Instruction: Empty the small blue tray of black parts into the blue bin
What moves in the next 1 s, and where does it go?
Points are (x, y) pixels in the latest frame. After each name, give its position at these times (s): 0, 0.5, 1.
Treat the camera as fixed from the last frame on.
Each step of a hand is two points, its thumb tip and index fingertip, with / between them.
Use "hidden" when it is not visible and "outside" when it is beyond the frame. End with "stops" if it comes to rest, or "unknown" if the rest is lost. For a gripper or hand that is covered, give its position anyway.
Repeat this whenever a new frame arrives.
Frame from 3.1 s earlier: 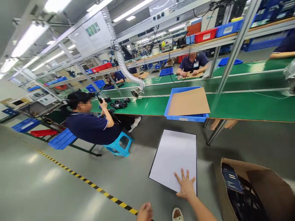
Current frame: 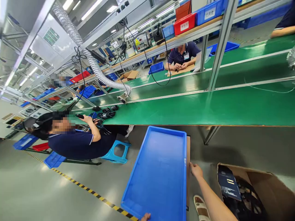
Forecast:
large empty blue tray: hidden (170, 164) (175, 157)
right hand: (190, 161)/(192, 162) (189, 170)/(192, 168) (193, 157)/(194, 160)

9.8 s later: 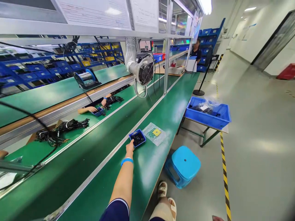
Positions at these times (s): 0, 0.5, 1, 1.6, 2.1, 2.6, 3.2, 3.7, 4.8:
small blue parts tray: hidden (150, 151) (211, 155) (230, 135) (212, 106) (206, 97) (213, 105) (218, 114) hidden
clear plastic bag of black parts: (206, 108) (206, 108) (206, 108) (206, 108) (202, 105) (203, 112) (199, 109) stops

